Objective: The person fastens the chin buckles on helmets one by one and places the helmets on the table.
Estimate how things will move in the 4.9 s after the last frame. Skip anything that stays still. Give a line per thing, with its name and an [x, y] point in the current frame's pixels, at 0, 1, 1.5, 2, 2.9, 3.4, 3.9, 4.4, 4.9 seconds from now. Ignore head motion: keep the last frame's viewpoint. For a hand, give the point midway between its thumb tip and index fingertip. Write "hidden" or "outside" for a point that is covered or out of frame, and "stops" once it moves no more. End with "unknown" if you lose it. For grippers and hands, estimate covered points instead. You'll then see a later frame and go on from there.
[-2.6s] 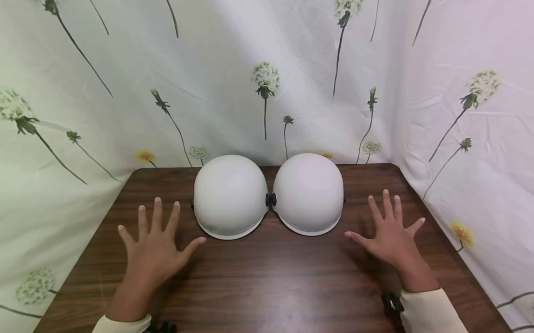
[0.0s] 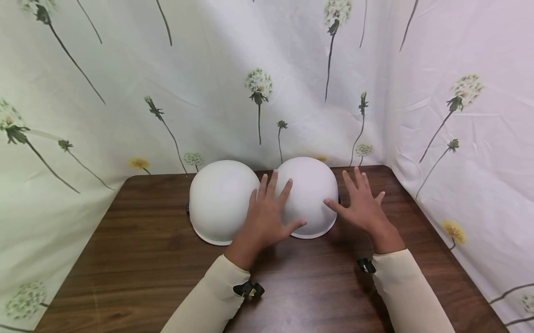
white helmet with chin strap: [304, 197] [304, 197] [303, 197] [307, 195] [322, 192] [317, 191] [316, 191] stops
left hand: [287, 200] [295, 211] [291, 210] [293, 209] [300, 209] [293, 207] [291, 203] [299, 200] [298, 201]
right hand: [325, 185] [316, 188] [312, 191] [312, 189] [310, 186] [300, 187] [299, 188] [302, 186] [311, 185]

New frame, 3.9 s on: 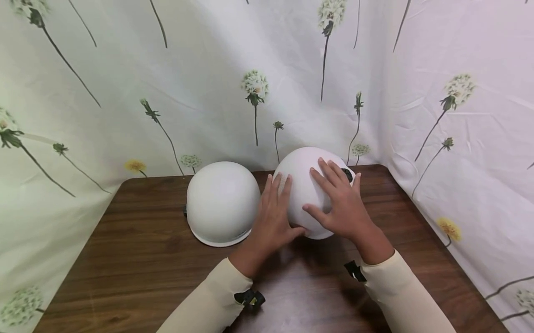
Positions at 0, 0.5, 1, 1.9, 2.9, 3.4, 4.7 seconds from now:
left hand: [289, 204] [296, 201] [295, 201] [298, 207] [283, 202] [276, 193] [281, 189]
right hand: [296, 188] [299, 186] [307, 185] [300, 185] [293, 196] [287, 204] [301, 196]

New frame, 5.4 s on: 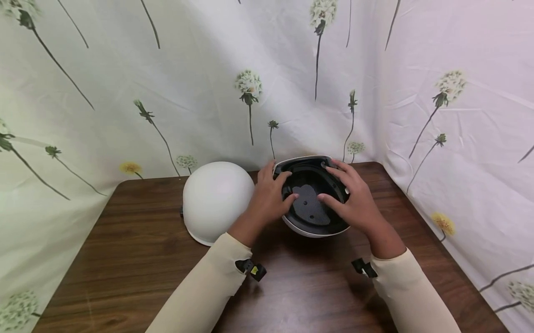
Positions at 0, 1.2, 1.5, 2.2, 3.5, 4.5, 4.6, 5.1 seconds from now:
left hand: [283, 184] [279, 190] [277, 192] [279, 180] [265, 171] [260, 171] [257, 170] [256, 175]
right hand: [312, 182] [334, 174] [334, 174] [331, 176] [341, 177] [337, 176] stops

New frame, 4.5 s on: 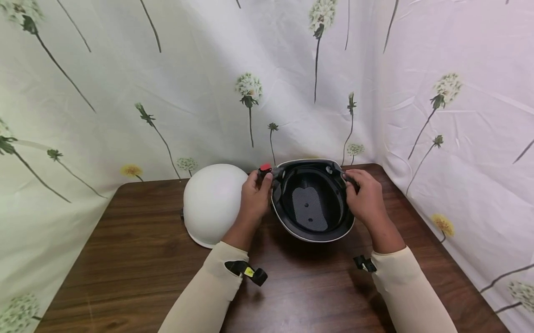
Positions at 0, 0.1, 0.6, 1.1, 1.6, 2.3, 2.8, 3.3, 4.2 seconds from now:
right hand: [336, 177] [336, 177] [336, 177] [336, 177] [337, 175] [335, 175] [345, 168] [344, 173] [348, 179]

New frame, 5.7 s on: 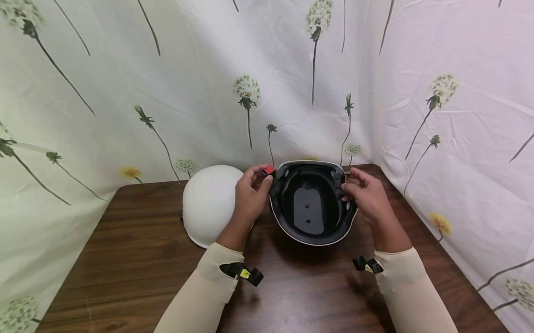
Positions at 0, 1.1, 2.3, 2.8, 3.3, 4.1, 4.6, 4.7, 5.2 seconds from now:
left hand: [259, 172] [261, 171] [257, 174] [259, 175] [259, 175] [267, 180] [271, 183] [272, 183] [276, 186]
right hand: [336, 176] [342, 161] [340, 163] [337, 167] [336, 169] [311, 176] [307, 178] [306, 179] [299, 182]

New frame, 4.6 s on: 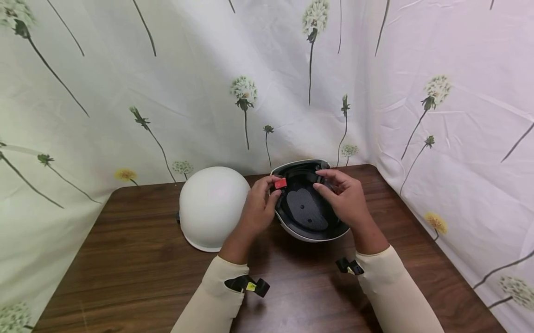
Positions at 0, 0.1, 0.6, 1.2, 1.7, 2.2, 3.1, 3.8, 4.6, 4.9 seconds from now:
left hand: [269, 184] [269, 184] [273, 187] [277, 191] [279, 192] stops
right hand: [305, 179] [303, 180] [297, 183] [293, 186] [291, 188] [290, 188] [289, 190] [284, 194] [285, 192] [290, 190]

